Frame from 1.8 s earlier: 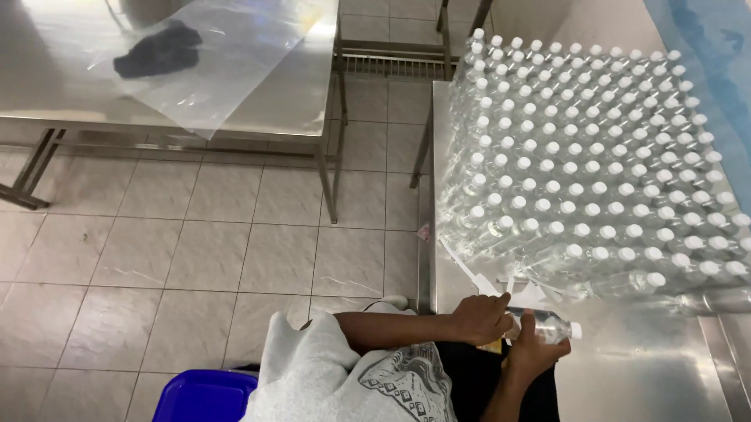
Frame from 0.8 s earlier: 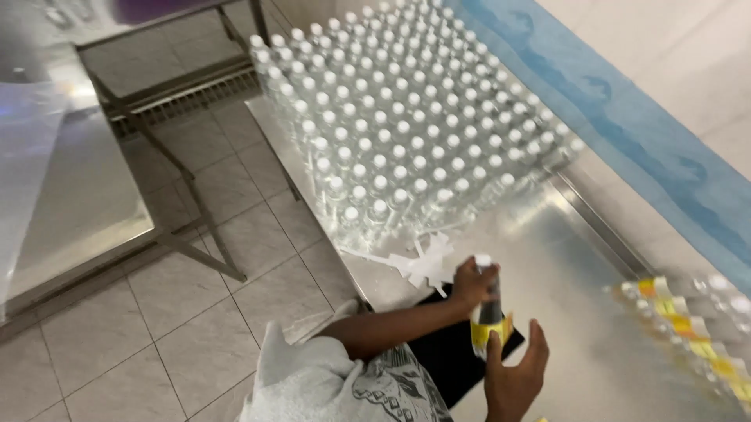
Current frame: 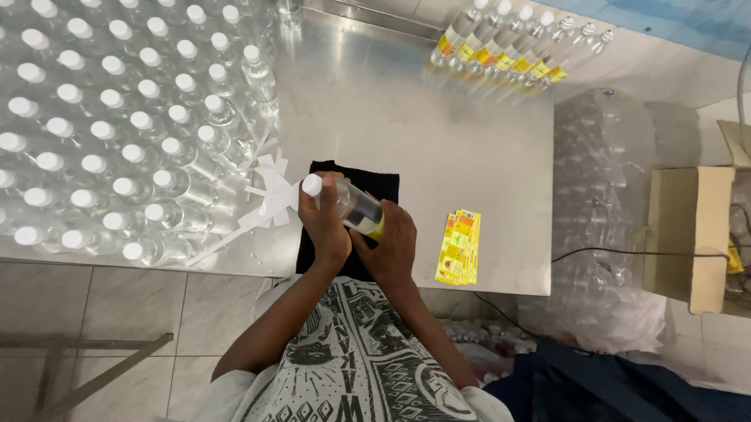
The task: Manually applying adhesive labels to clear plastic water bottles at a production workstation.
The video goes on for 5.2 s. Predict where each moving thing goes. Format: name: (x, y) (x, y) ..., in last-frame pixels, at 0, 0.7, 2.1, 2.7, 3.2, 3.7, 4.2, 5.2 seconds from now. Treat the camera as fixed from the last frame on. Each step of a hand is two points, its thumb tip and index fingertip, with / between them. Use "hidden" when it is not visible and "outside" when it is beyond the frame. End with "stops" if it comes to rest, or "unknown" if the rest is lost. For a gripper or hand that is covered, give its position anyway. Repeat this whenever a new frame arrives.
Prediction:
clear bottle with yellow label: (350, 207) (393, 208) (441, 36) (435, 26) stops
yellow adhesive label: (461, 244) (461, 244) (461, 244) (477, 234) (359, 180) (351, 194) (337, 176) (334, 175)
left hand: (328, 175)/(334, 178) (403, 198)/(411, 181) (441, 41)/(425, 18) (363, 191)/(359, 188) (364, 196)/(372, 199) (343, 195)/(351, 198) (346, 194)/(346, 203) (360, 209)/(356, 211)
right hand: (349, 228)/(383, 201) (373, 252)/(379, 220) (456, 227)/(474, 234) (475, 231)/(472, 240) (366, 209)/(370, 186) (355, 220)/(374, 191) (361, 215)/(379, 194) (360, 216)/(368, 197)

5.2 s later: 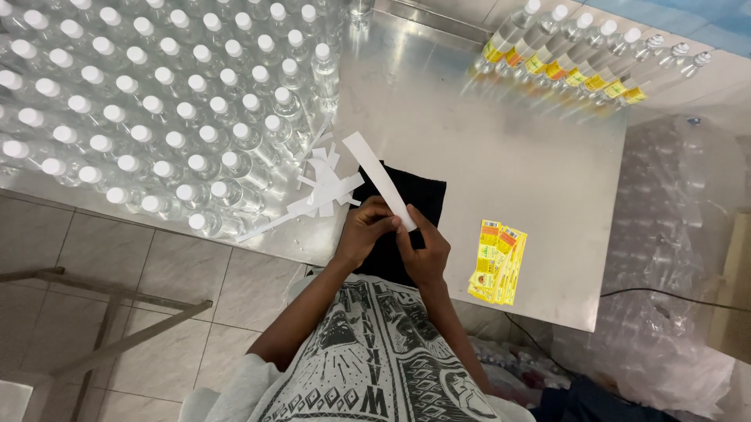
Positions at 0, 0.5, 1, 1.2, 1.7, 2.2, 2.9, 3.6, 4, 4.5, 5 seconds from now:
clear white-capped bottle: (285, 142) (285, 142) (285, 142) (281, 139) (388, 202) (392, 235) stops
yellow adhesive label: (380, 181) (377, 196) (182, 257) (159, 279) (300, 190) (362, 187) (375, 193) (404, 226) (368, 200) (398, 221) (402, 232)
wide white backing strip: hidden hidden hidden hidden hidden hidden hidden (443, 227) (513, 228) (475, 235) (492, 253)
left hand: (401, 218)/(397, 220) (392, 218)/(391, 219) (238, 259)/(232, 258) (215, 273)/(208, 271) (332, 219)/(328, 218) (385, 222)/(383, 219) (393, 224)/(391, 222) (387, 226)/(387, 229) (342, 204)/(341, 203) (385, 218)/(385, 216) (386, 228)/(391, 225)
right hand: (400, 225)/(411, 207) (394, 225)/(394, 213) (280, 157)/(300, 131) (266, 148)/(288, 125) (373, 202)/(401, 195) (389, 233)/(409, 231) (416, 229)/(415, 225) (476, 228)/(473, 225) (538, 258)/(536, 257) (480, 242)/(482, 234) (417, 229)/(413, 224)

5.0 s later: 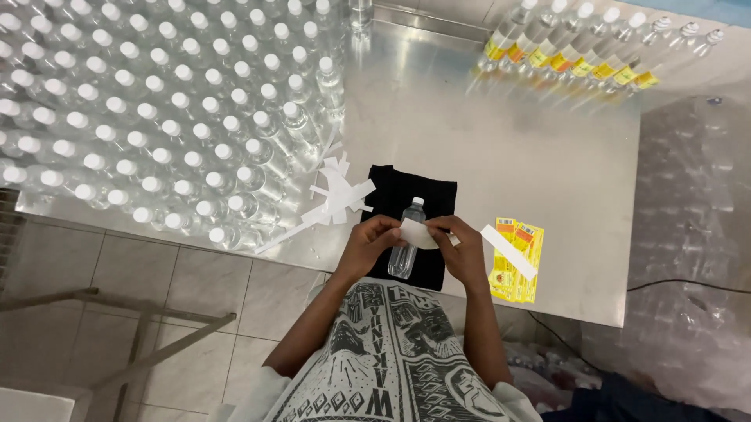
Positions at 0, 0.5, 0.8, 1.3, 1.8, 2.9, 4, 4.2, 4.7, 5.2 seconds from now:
yellow adhesive label: (417, 233) (424, 239) (418, 237) (400, 213) (412, 201) (418, 250) (406, 258) stops
thin white backing strip: hidden hidden hidden (499, 227) (553, 206) stops
left hand: (401, 230)/(405, 227) (409, 232)/(415, 229) (410, 232)/(415, 230) (354, 208)/(356, 203) (397, 228)/(400, 221) (383, 244)/(390, 221) (378, 255)/(373, 225) (378, 255)/(373, 226) stops
right hand: (431, 229)/(427, 224) (413, 237)/(415, 220) (424, 229)/(420, 222) (544, 239)/(544, 233) (506, 246)/(511, 243) (439, 262)/(448, 244) (429, 264)/(434, 259) (429, 265)/(434, 261) (427, 265)/(432, 262) (442, 257)/(453, 256)

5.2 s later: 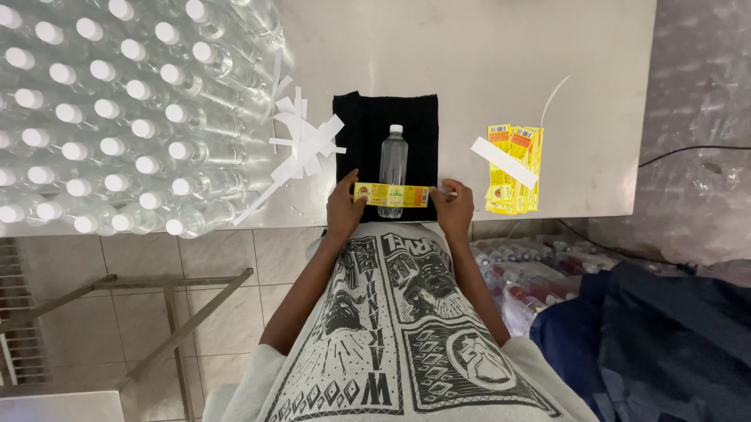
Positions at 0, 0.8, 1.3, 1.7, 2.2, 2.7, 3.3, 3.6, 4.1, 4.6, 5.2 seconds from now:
clear white-capped bottle: (393, 172) (396, 157) (399, 158) (385, 180) (366, 165) (386, 176) (454, 185) (525, 81) outside outside outside
yellow adhesive label: (393, 196) (376, 196) (403, 217) (397, 241) (392, 203) (416, 218) (488, 110) (512, 73) outside outside outside
left hand: (364, 198)/(356, 170) (368, 202)/(352, 176) (382, 168)/(375, 150) (359, 135)/(384, 132) (354, 123)/(336, 121) (385, 154)/(369, 127) (444, 185)/(461, 157) (410, 154)/(396, 125) (386, 192)/(377, 141) stops
right hand: (433, 186)/(444, 181) (378, 142)/(420, 122) (378, 135)/(422, 119) (357, 155)/(399, 120) (372, 196)/(391, 157) (370, 204)/(396, 157) (400, 213)/(411, 171) (479, 104)/(503, 88) outside outside (461, 26)/(466, 19)

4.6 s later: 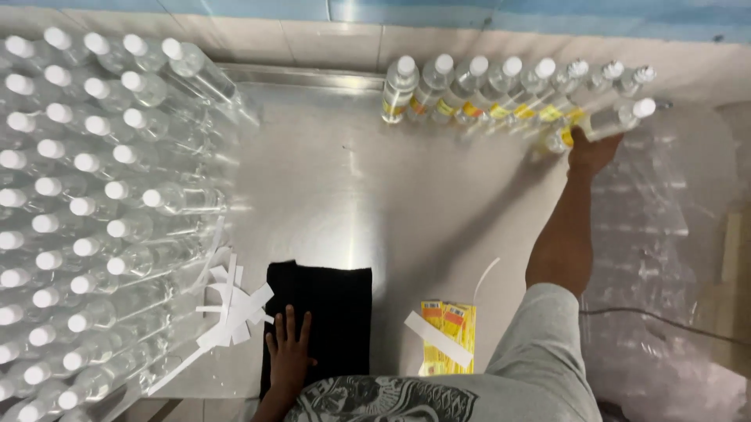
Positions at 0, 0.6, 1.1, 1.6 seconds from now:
clear white-capped bottle: (601, 125) (515, 209) stops
yellow adhesive label: (571, 135) (536, 179) (501, 222) (501, 222)
clear white-capped bottle: (185, 202) (185, 202) (193, 238) (290, 318)
left hand: (318, 363)/(308, 312) (319, 364)/(310, 315) (317, 365)/(306, 327) (242, 368)/(241, 384)
right hand: (571, 121)/(620, 113) (391, 212)/(396, 205) (168, 265)/(183, 229) (263, 336)/(281, 311)

